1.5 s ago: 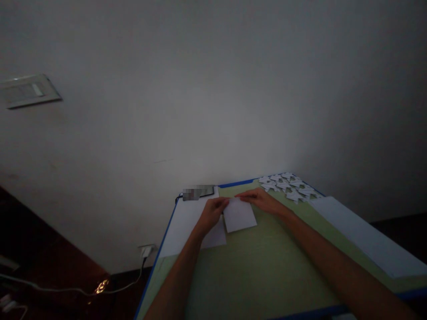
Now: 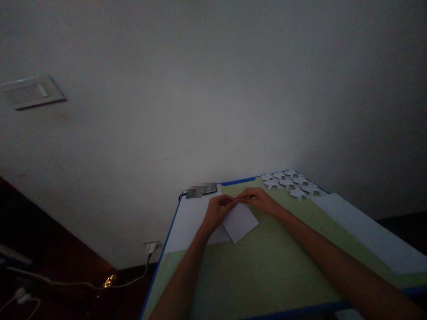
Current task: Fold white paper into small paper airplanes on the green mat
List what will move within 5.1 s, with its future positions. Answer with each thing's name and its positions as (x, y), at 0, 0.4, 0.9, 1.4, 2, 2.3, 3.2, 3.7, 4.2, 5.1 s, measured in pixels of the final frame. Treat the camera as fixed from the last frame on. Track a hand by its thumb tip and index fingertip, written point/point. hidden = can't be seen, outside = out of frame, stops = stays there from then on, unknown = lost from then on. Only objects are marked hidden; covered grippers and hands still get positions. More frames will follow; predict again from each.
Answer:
folded white paper: (239, 221) (241, 214) (243, 208) (245, 212) (238, 212) (239, 211) (245, 215) (243, 220) (246, 220) (231, 204)
left hand: (238, 202)/(237, 204) (235, 201)/(234, 200) (233, 198)/(233, 195) (233, 198)/(234, 199) (228, 198)/(228, 197) (228, 198)/(228, 197) (235, 200)/(233, 200) (234, 202)/(234, 203) (236, 202)/(236, 204) (217, 192)/(217, 193)
right hand: (237, 201)/(234, 201) (243, 194)/(241, 195) (246, 191)/(244, 191) (239, 199)/(237, 196) (245, 196)/(245, 197) (246, 194)/(245, 195) (240, 197)/(238, 197) (238, 202)/(236, 203) (239, 201)/(237, 202) (250, 194)/(250, 196)

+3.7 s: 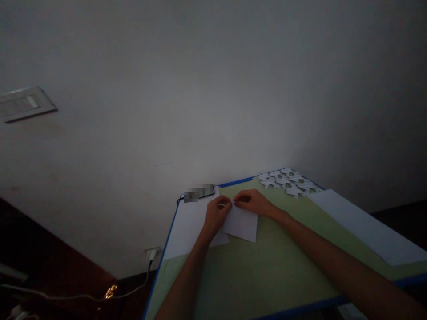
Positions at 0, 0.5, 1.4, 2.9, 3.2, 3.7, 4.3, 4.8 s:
folded white paper: (241, 221) (244, 221) (228, 206) (233, 195) (233, 194) (229, 198) (230, 203) (232, 189)
left hand: (231, 204)/(231, 205) (233, 203)/(233, 205) (214, 194)/(214, 195) (240, 208)/(220, 188) (235, 202)/(223, 190) (218, 194)/(218, 197) (217, 193)/(214, 194) (226, 193)/(225, 194)
right hand: (235, 203)/(233, 204) (236, 202)/(234, 203) (246, 195)/(247, 197) (242, 186)/(241, 188) (242, 184)/(240, 187) (241, 190)/(240, 184) (237, 200)/(235, 190) (237, 193)/(238, 196)

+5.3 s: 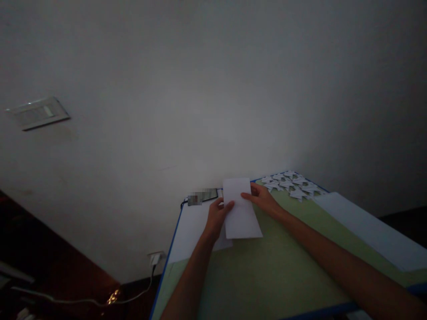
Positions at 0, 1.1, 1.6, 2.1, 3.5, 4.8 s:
folded white paper: (240, 208) (245, 221) (243, 217) (239, 215) (242, 214) (237, 207)
left hand: (236, 202)/(233, 200) (232, 198)/(233, 204) (232, 197)/(233, 201) (234, 201)/(228, 200) (233, 203)/(231, 201) (224, 200)/(222, 200)
right hand: (242, 194)/(241, 188) (242, 201)/(230, 195) (238, 202)/(229, 191) (238, 200)/(236, 189) (238, 200)/(237, 192) (244, 197)/(237, 194)

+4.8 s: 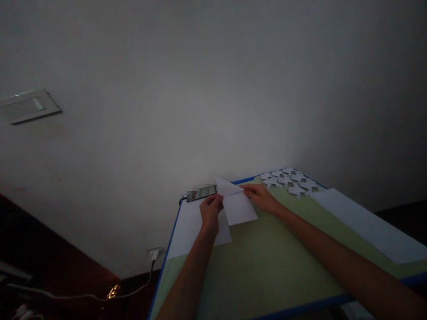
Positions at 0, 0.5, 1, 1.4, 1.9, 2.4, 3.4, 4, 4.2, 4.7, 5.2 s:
folded white paper: (236, 203) (236, 198) (236, 202) (239, 207) (242, 207) (244, 211) (252, 219) (247, 217) (249, 217) (243, 213) (241, 208)
left hand: (223, 196)/(221, 196) (225, 196)/(222, 196) (230, 194)/(227, 195) (234, 196)/(230, 197) (235, 196)/(233, 194) (234, 195)/(233, 194) (235, 194)/(236, 200) (229, 193)/(230, 197) (233, 194)/(233, 197) (234, 195)/(229, 193) (234, 196)/(228, 195)
right hand: (244, 193)/(236, 190) (247, 189)/(238, 188) (242, 189)/(241, 187) (243, 189)/(241, 188) (242, 190)/(239, 188) (245, 190)/(239, 187) (239, 198)/(235, 187) (241, 195)/(239, 193) (241, 191)/(236, 189) (240, 195)/(237, 186) (244, 193)/(243, 185)

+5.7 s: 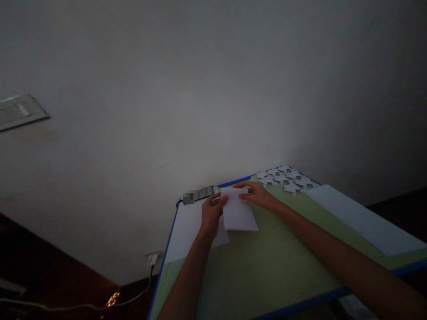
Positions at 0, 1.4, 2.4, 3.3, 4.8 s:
folded white paper: (238, 210) (239, 202) (236, 205) (237, 196) (232, 191)

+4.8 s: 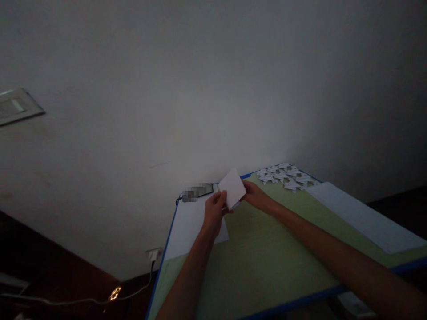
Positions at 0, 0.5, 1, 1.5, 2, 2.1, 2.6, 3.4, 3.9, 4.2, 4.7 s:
folded white paper: (232, 188) (233, 189) (231, 191) (230, 190) (230, 189) (230, 189) (230, 191) (235, 194) (237, 197) (238, 196) (231, 192)
right hand: (238, 198)/(228, 185) (245, 171)/(231, 185) (232, 192)/(231, 190) (232, 193)/(226, 186) (234, 191)/(228, 186) (234, 191)/(228, 187) (232, 193)/(229, 191) (238, 191)/(231, 185) (237, 194)/(229, 190) (238, 193)/(231, 191) (233, 194)/(230, 193)

